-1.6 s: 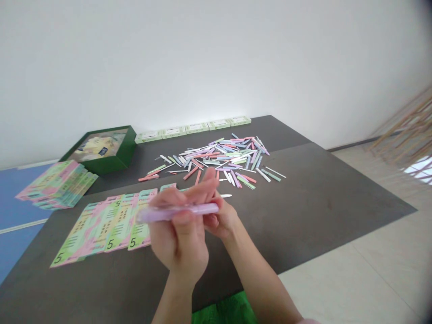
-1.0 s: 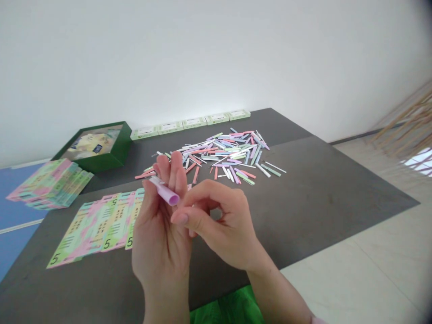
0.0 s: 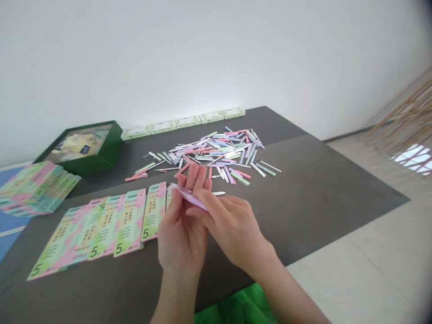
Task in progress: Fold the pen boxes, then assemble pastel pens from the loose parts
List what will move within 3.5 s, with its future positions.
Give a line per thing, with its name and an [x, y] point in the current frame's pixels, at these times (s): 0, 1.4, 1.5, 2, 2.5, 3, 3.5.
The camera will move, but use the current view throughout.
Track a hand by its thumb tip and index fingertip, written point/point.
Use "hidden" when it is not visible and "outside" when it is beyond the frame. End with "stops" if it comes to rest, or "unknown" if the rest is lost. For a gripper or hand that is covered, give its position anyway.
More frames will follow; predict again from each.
lilac pen barrel: [192, 199] [201, 187] [203, 187] [210, 180] [227, 140] [203, 174] [197, 156]
left hand: [177, 192]/[184, 169] [166, 184]/[195, 166] [167, 184]/[196, 165] [187, 185]/[211, 167] [125, 187]/[158, 169] [179, 179]/[195, 167] [200, 164]/[215, 172]
right hand: [187, 208]/[192, 200] [209, 181]/[211, 188] [209, 180]/[210, 186] [206, 179]/[223, 180] [214, 160]/[217, 172] [199, 167]/[211, 170] [179, 145]/[208, 152]

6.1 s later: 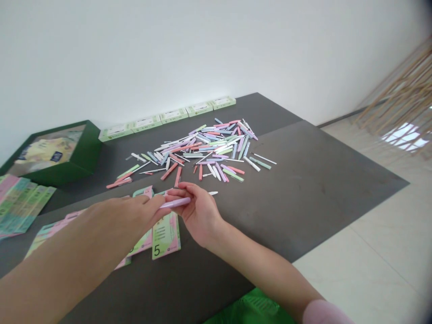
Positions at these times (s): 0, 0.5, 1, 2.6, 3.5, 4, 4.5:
lilac pen barrel: hidden [168, 205] hidden [184, 214] [184, 173] [128, 280] [134, 264]
right hand: [185, 189]/[183, 185] [187, 186]/[187, 183] [194, 183]/[193, 180] [176, 210]/[168, 211] [235, 218]/[227, 221] [209, 190]/[209, 191] [189, 182]/[189, 176]

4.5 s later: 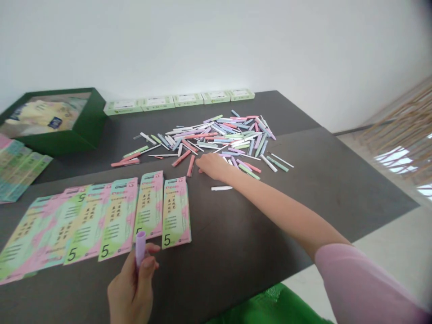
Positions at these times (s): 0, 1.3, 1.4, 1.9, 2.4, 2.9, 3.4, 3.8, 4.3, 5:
lilac pen barrel: [140, 251] [159, 252] [157, 255] [172, 267] [164, 265] hidden hidden hidden hidden hidden
left hand: [146, 254]/[151, 253] [160, 254]/[170, 249] [158, 255]/[170, 248] [176, 273]/[186, 265] [169, 282]/[184, 281] unknown
right hand: [200, 172]/[199, 166] [168, 179]/[169, 181] [154, 200]/[154, 203] [171, 279]/[169, 264] [181, 260]/[142, 236] unknown

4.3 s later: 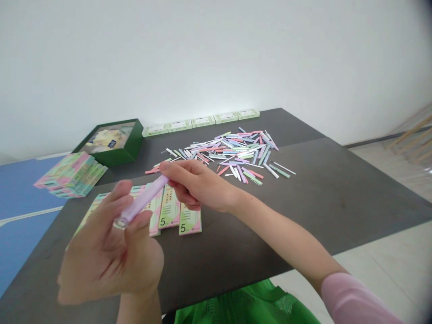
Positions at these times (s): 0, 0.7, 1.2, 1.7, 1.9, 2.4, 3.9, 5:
lilac pen barrel: [142, 201] [124, 194] [136, 193] [124, 190] [132, 213] [166, 227] [165, 211] [120, 259]
left hand: [144, 205]/[128, 195] [108, 191]/[105, 187] [118, 191]/[115, 189] [95, 191]/[104, 189] [128, 212]/[118, 214] [167, 224]/[156, 230] [141, 205]/[154, 206] [87, 250]/[103, 230]
right hand: [155, 163]/[172, 187] [160, 171]/[169, 204] [163, 173]/[176, 199] [163, 186]/[168, 202] [204, 199]/[206, 200] [219, 210]/[220, 200] [203, 208]/[198, 211] [112, 272]/[142, 259]

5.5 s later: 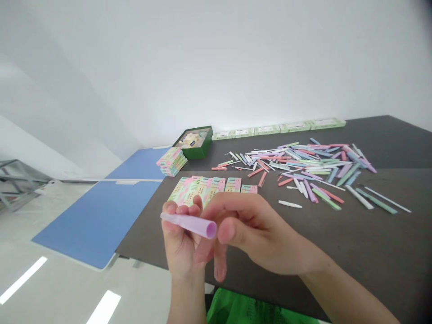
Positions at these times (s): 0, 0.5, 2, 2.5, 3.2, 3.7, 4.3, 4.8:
lilac pen barrel: [192, 224] [202, 222] [191, 211] [208, 199] [259, 179] [219, 229] [223, 224] [234, 227]
right hand: [218, 236]/[214, 249] [210, 235]/[208, 235] [209, 209]/[218, 247] [235, 196]/[237, 220] [317, 226]/[316, 242] [316, 230]/[320, 247] [324, 229]/[322, 243] [316, 227]/[311, 233]

